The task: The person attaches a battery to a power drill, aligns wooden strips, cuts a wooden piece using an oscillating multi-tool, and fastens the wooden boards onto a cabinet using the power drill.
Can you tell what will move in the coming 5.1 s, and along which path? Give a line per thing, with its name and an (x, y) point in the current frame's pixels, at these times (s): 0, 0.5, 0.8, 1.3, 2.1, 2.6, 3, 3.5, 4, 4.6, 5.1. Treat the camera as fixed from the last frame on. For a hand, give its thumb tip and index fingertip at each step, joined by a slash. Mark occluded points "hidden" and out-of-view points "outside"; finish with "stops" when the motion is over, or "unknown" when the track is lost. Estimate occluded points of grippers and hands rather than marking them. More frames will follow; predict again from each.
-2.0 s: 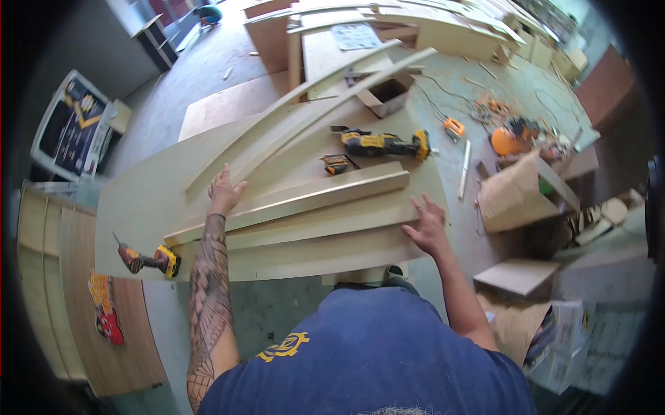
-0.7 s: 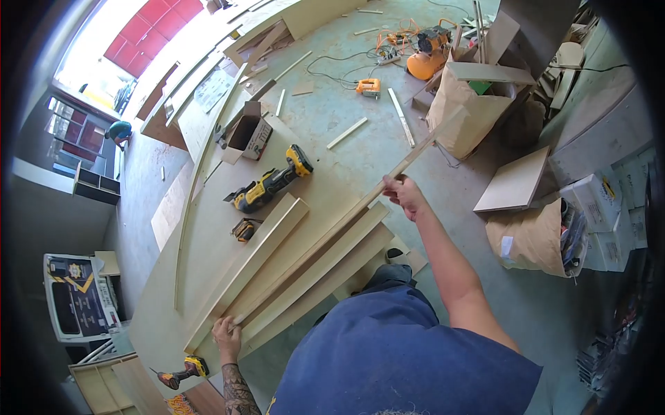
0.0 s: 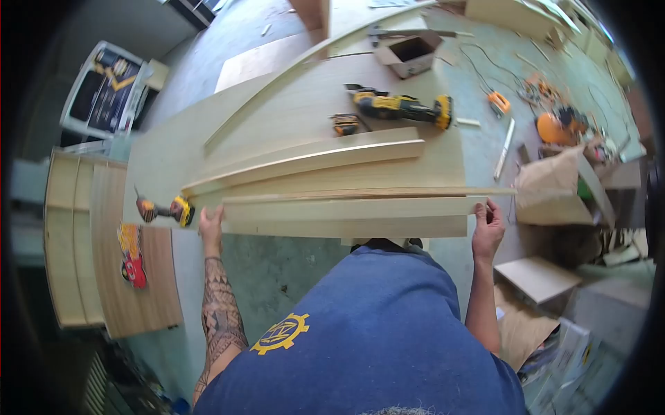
shorter wooden strip: (353, 209) (347, 190) (353, 187) (359, 190) (359, 208) (355, 201) (346, 205) (335, 210) (331, 207) (318, 198) (319, 196)
small black screw: hidden hidden hidden hidden hidden hidden hidden (242, 191) (241, 181) (228, 199) (229, 200)
left hand: (221, 207)/(208, 205) (225, 198)/(220, 195) (228, 198)/(225, 195) (228, 200)/(226, 197) (227, 201)/(227, 200) (227, 200)/(225, 196) (229, 202)/(229, 200) (227, 201)/(227, 198) (232, 200)/(231, 198) (201, 213)/(198, 213) (161, 212)/(156, 208)
right hand: (479, 203)/(480, 198) (481, 188)/(489, 186) (489, 186)/(494, 186) (486, 188)/(491, 190) (410, 57)/(416, 51) (417, 44)/(425, 42) (264, 154)/(259, 153) (243, 194)/(243, 191) (243, 187)/(239, 180) (232, 199)/(226, 197) (235, 198)/(227, 198)

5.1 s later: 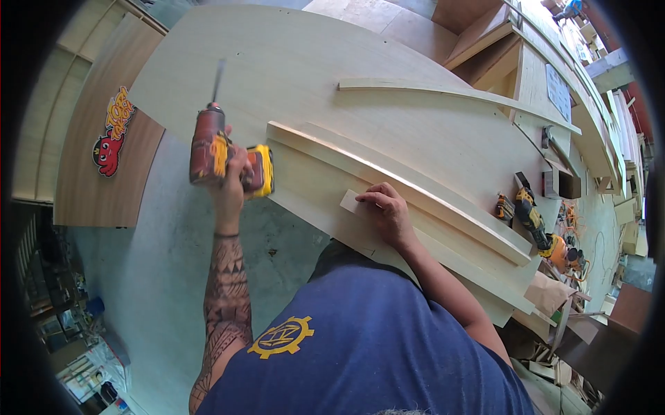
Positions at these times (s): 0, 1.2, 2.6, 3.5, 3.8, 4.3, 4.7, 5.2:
shorter wooden strip: (449, 257) (459, 264) (460, 260) (413, 237) stops
red and yellow cordless drill: (223, 158) (315, 226) (333, 211) (242, 173) (254, 184) (353, 310) (400, 320) (472, 303)
small black screw: (359, 201) (361, 202) (389, 202) hidden hidden hidden hidden hidden
left hand: (239, 150)/(226, 134) (340, 251)/(329, 216) (340, 234)/(339, 200) (257, 200)/(261, 172) (266, 203)/(269, 184) (369, 318)/(362, 298) (411, 330)/(405, 310) (470, 315)/(477, 294)
right hand: (369, 204)/(360, 199) (367, 206)/(363, 201) (363, 219)/(372, 180) (416, 248)/(428, 238) (393, 226)/(409, 206) (551, 183)/(553, 179) (562, 181)/(563, 176) (525, 256)/(523, 247)

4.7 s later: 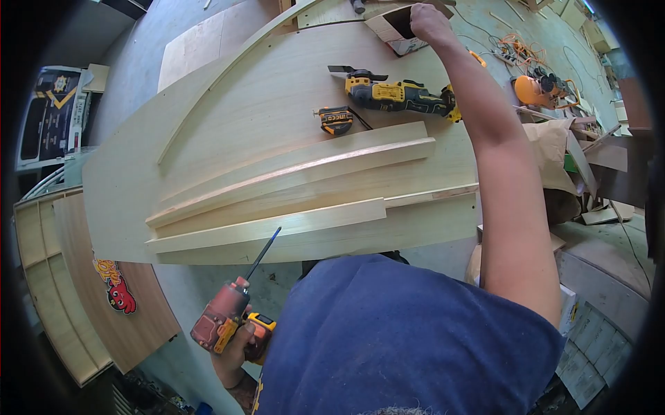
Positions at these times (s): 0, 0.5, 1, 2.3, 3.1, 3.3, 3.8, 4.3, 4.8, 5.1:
long wooden strip: (317, 211) (317, 211) (317, 211) (337, 206) (329, 206) (328, 206) (329, 208) stops
red and yellow cordless drill: (229, 322) (261, 289) (277, 277) (276, 293) (297, 271) (301, 269) (307, 268) (321, 259) (328, 256) (335, 252)
small black screw: hidden (361, 154) (372, 164) (359, 196) (366, 206) (371, 206) (373, 208) stops
left hand: (249, 325)/(241, 309) (286, 296)/(273, 274) (299, 282)/(290, 265) (299, 297)/(287, 282) (314, 294)/(304, 272) (321, 291)/(311, 269) (324, 299)/(315, 269) (339, 288)/(335, 260) (342, 283)/(337, 245) (347, 280)/(342, 241)
right hand: (415, 20)/(414, 14) (370, 165)/(359, 155) (391, 166)/(378, 157) (379, 224)/(381, 202) stops

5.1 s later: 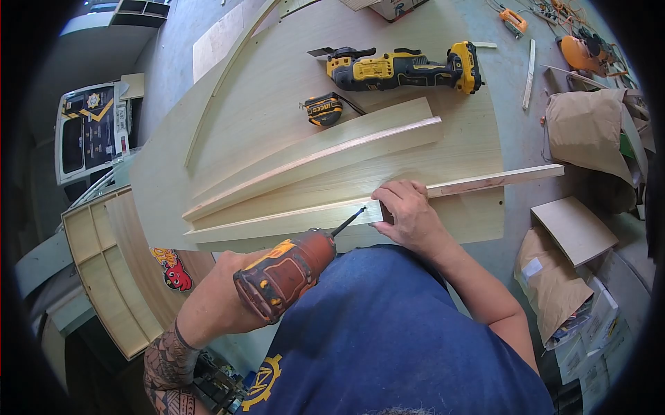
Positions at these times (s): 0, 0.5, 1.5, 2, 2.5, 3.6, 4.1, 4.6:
long wooden strip: (345, 202) (346, 203) (327, 200) (327, 200) (327, 200) (327, 200) (296, 192) (323, 205)
shorter wooden strip: (281, 224) (282, 225) (279, 220) (279, 220) (279, 220) (279, 220) (267, 217) (276, 224)
red and yellow cordless drill: (283, 276) (294, 272) (253, 306) (275, 345) (263, 336) (252, 319) (239, 314) (207, 310)
small black screw: hidden hidden hidden hidden hidden (230, 255) (221, 240) (230, 232)
left hand: (292, 304)/(293, 264) (305, 295)/(305, 267) (259, 312)/(255, 299) (283, 340)/(281, 330) (265, 332)/(261, 319) (252, 326)/(245, 317) (236, 318)/(232, 307) (211, 309)/(208, 302)
right hand: (379, 226)/(377, 199) (380, 225)/(376, 199) outside outside (279, 74)/(272, 69) (229, 250)/(225, 249) (241, 248)/(234, 228) (252, 240)/(252, 221)

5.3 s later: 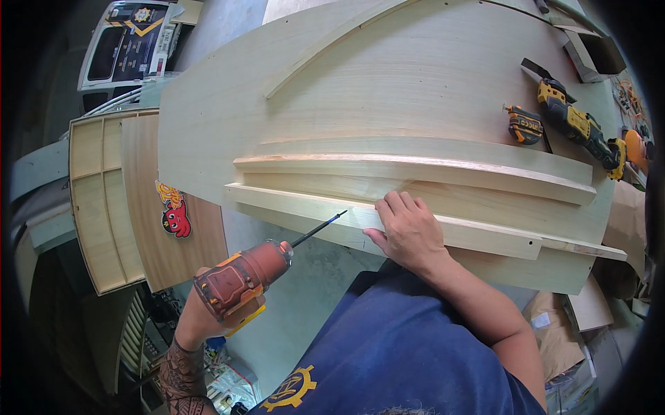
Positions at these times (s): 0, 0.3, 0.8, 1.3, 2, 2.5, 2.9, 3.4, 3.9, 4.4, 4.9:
long wooden strip: (416, 215) (415, 217) (414, 218) (416, 215) (448, 161) (448, 161) (454, 172) (482, 175) (505, 173) (508, 162) (504, 170)
shorter wooden strip: (376, 218) (377, 218) (378, 219) (380, 219) (407, 211) (407, 211) (417, 212) (463, 241) (491, 247) (492, 228) (485, 223)
red and yellow cordless drill: (239, 284) (242, 279) (253, 264) (263, 260) (373, 123) (399, 93) stops
yellow and black oscillating multi-tool: (577, 122) (577, 122) (577, 122) (577, 122) (577, 122) (577, 122) (581, 126) (590, 129) (532, 339) (540, 368) (576, 339)
left hand: (264, 306)/(254, 285) (265, 300)/(256, 279) (274, 285)/(269, 256) (286, 278)/(281, 261) (385, 147)/(402, 106) (575, 130)/(548, 75) (594, 124)/(546, 103) (599, 120)/(589, 118) (526, 353)/(542, 341) (548, 385)/(540, 358) (584, 349)/(577, 332)
right hand: (371, 233)/(384, 211) (371, 234)/(384, 211) (371, 234)/(384, 211) (372, 233)/(386, 214) (461, 282)/(474, 277) (581, 304)/(589, 301) (575, 253)/(578, 243) (602, 270)/(610, 262) (604, 285)/(616, 267) (614, 269)/(622, 256) (613, 261)/(618, 248)

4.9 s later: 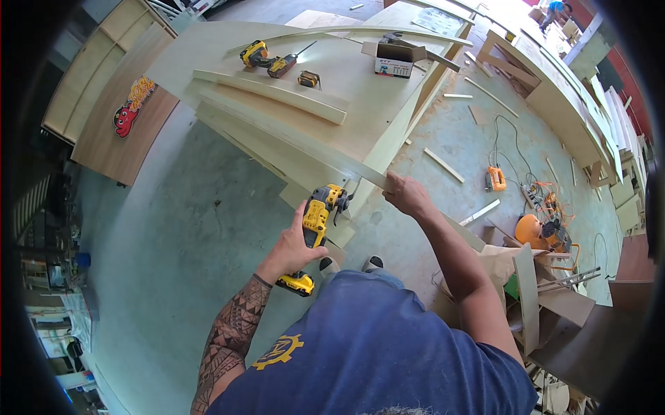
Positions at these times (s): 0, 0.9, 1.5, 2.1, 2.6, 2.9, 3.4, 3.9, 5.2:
long wooden strip: (338, 161) (331, 161) (326, 160) (319, 154) (319, 150) (318, 148) (283, 119) (283, 119) (274, 134)
yellow and black oscillating multi-tool: (314, 230) (314, 219) (318, 212) (325, 205) (330, 201) (330, 202) (324, 206) (290, 152) (341, 66)
short wooden offcut: hidden hidden hidden hidden hidden hidden (433, 237) (453, 260) (388, 96)
left hand: (326, 250)/(304, 201) (324, 237)/(304, 190) (324, 231)/(309, 184) (334, 226)/(316, 181) (342, 223)/(325, 182) (344, 222)/(330, 186) (337, 228)/(324, 192) (303, 157)/(294, 136) (294, 130)/(265, 136)
right hand: (386, 194)/(393, 184) (386, 193)/(389, 184) (384, 199)/(388, 197) (390, 194)/(389, 192) (402, 192)/(400, 188) (404, 195)/(403, 192) (406, 217)/(414, 212) (456, 235)/(466, 231) (373, 116)/(350, 108)

